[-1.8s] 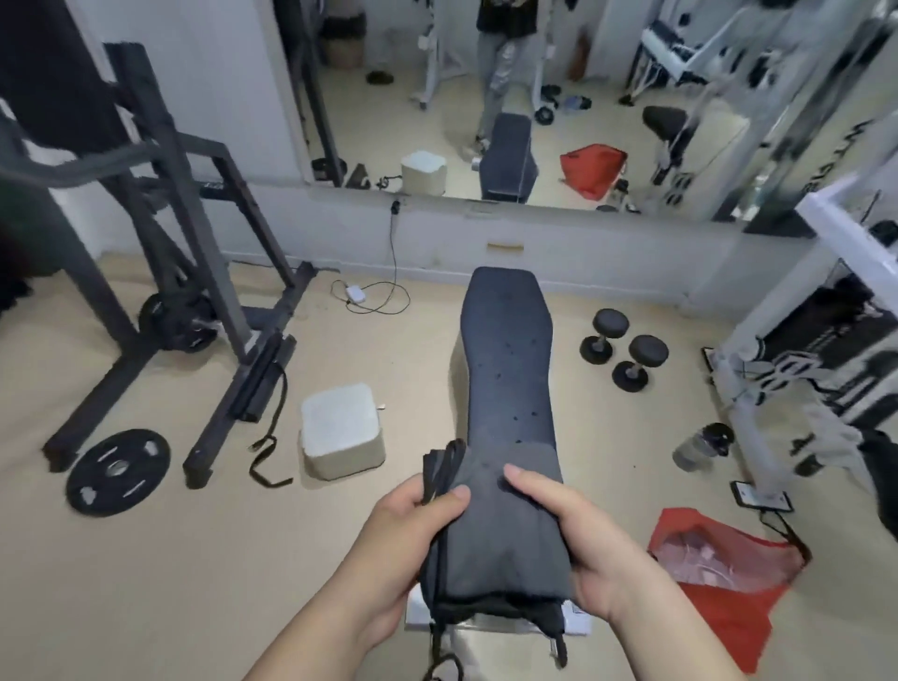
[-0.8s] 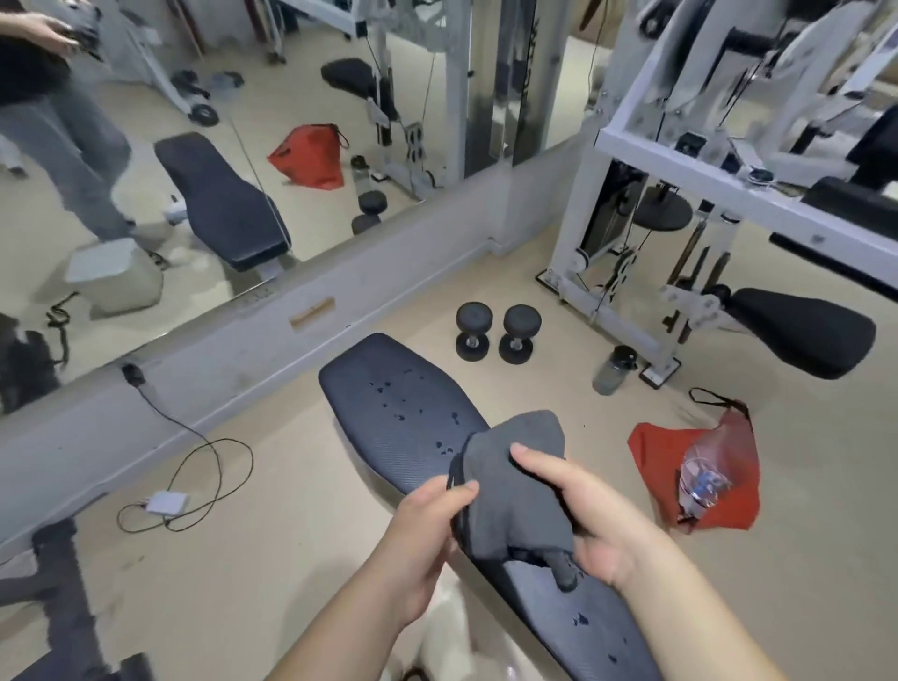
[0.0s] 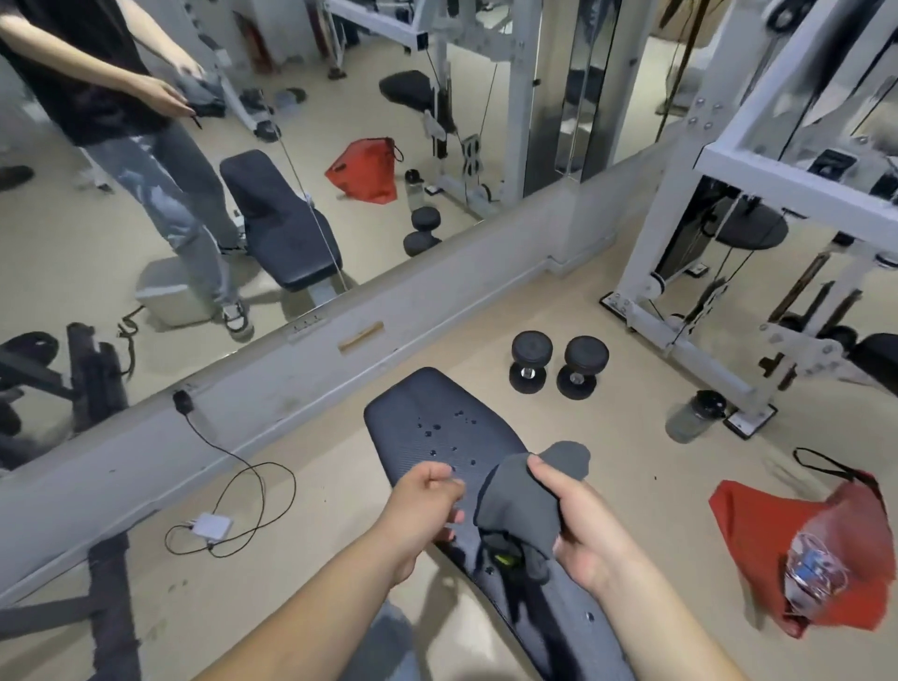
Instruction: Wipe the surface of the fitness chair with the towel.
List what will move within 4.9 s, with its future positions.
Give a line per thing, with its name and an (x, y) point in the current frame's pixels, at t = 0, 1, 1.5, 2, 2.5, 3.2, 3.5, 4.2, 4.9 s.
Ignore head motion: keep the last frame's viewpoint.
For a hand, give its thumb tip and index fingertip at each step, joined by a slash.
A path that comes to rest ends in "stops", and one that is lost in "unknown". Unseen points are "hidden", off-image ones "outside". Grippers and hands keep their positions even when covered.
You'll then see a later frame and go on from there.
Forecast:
gray towel with green lining: (522, 508) (457, 424) (452, 446) (458, 408) (417, 432) (417, 394) (389, 430) (400, 452) (424, 466)
left hand: (459, 485)/(455, 479) (399, 441)/(402, 430) (391, 463)/(397, 450) (391, 457)/(394, 437) (376, 447)/(379, 436) (361, 446)/(371, 426) (357, 443)/(368, 431) (394, 476)/(407, 448) (428, 489)/(431, 480)
right hand: (526, 460)/(521, 462) (451, 436)/(461, 440) (442, 456)/(449, 451) (444, 414)/(453, 404) (410, 446)/(410, 424) (404, 402)/(407, 385) (383, 449)/(378, 429) (401, 473)/(391, 454) (468, 495)/(475, 490)

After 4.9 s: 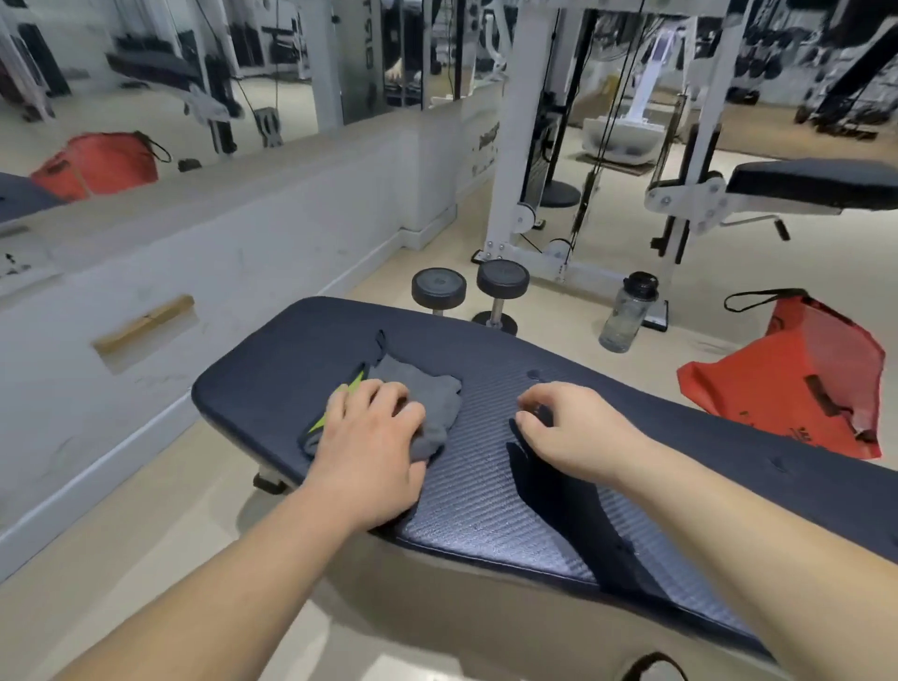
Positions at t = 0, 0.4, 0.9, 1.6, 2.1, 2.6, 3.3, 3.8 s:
gray towel with green lining: (390, 410) (441, 397) (502, 367) (585, 417) (521, 440) (376, 402) (388, 387) (434, 457)
left hand: (421, 452)/(415, 435) (484, 425)/(482, 387) (519, 398)/(529, 362) (612, 469)/(629, 425) (518, 487)/(546, 445) (371, 442)/(388, 400) (411, 429)/(428, 388) (438, 507)/(461, 451)
right hand: (518, 410)/(515, 407) (605, 404)/(597, 408) (634, 400)/(614, 400) (649, 392)/(625, 390) (582, 399)/(567, 407) (468, 396)/(458, 407) (434, 390)/(429, 390) (486, 397)/(490, 416)

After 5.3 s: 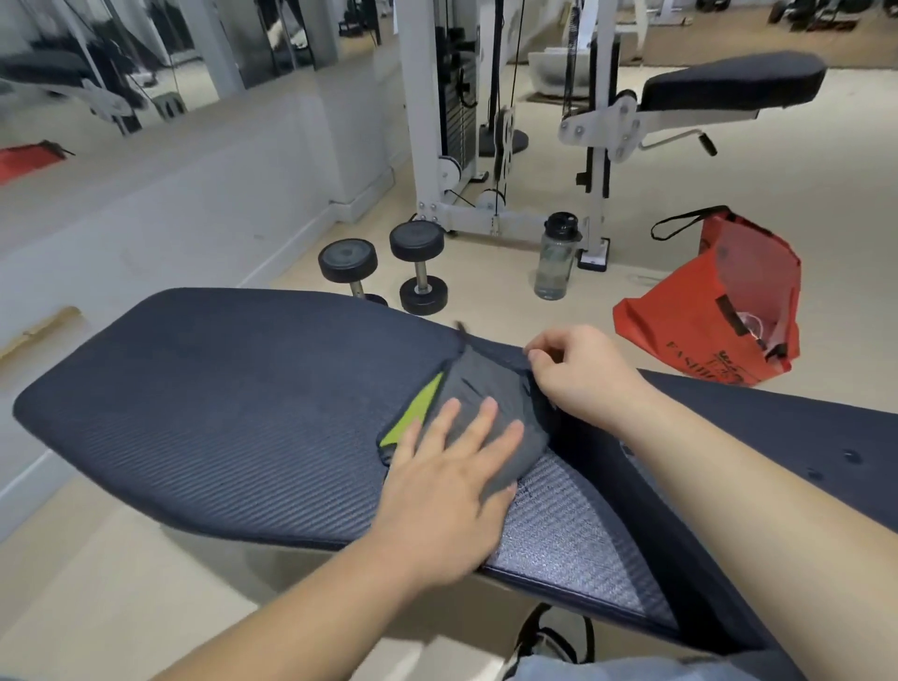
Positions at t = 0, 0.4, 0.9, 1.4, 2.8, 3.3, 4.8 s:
gray towel with green lining: (470, 418) (448, 435) (401, 447) (390, 424) (439, 444) (514, 411) (573, 417)
left hand: (512, 477)/(515, 412) (493, 495)/(505, 429) (342, 439)/(345, 377) (291, 422)/(315, 365) (368, 399)/(409, 342) (430, 411)/(471, 355) (471, 435)/(522, 402)
right hand: (536, 352)/(522, 361) (503, 395)/(482, 400) (396, 542)/(385, 447) (403, 500)/(375, 426) (473, 467)/(425, 438) (519, 442)/(513, 408) (604, 442)/(594, 418)

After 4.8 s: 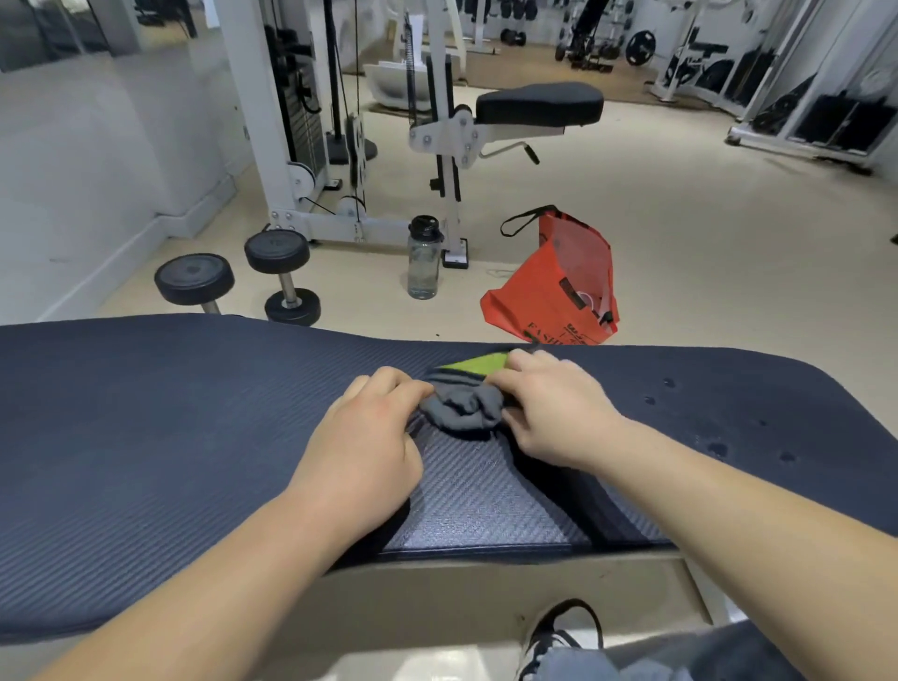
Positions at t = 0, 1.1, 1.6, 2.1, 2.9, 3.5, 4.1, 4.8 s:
gray towel with green lining: (474, 393) (540, 414) (557, 411) (501, 404) (562, 455) (610, 371) (736, 423) (770, 417)
left hand: (388, 429)/(429, 387) (530, 443)/(526, 408) (548, 450)/(555, 405) (513, 442)/(498, 396) (500, 475)/(510, 407) (624, 398)/(615, 359) (785, 479)/(772, 441) (841, 475)/(813, 428)
right hand: (504, 409)/(491, 391) (584, 367)/(562, 358) (603, 362)/(580, 354) (583, 391)/(554, 375) (610, 463)/(592, 444) (771, 374)/(754, 392) (846, 408)/(815, 401) outside/(893, 435)

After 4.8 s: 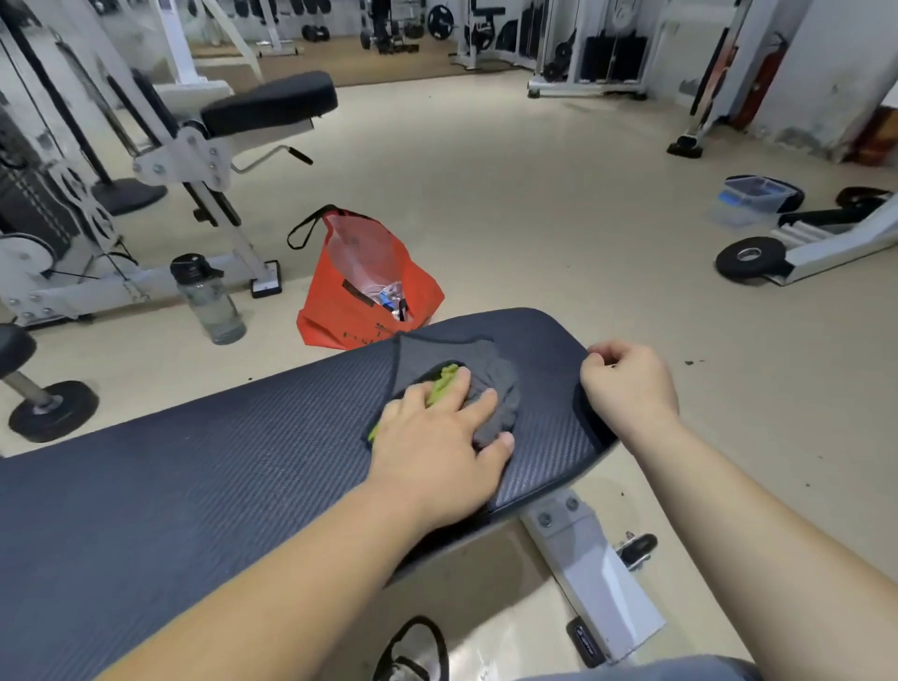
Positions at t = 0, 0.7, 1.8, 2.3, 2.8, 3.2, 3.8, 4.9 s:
gray towel with green lining: (449, 393) (517, 329) (428, 403) (337, 483) (284, 526) outside outside outside
left hand: (509, 433)/(498, 387) (545, 349)/(539, 321) (452, 460)/(457, 413) (341, 551)/(367, 484) (280, 605)/(312, 538) outside/(37, 643) outside outside
right hand: (595, 361)/(580, 361) (632, 376)/(619, 355) (527, 350)/(517, 351) (385, 384)/(382, 354) (324, 406)/(338, 416) (16, 523)/(50, 525) outside outside

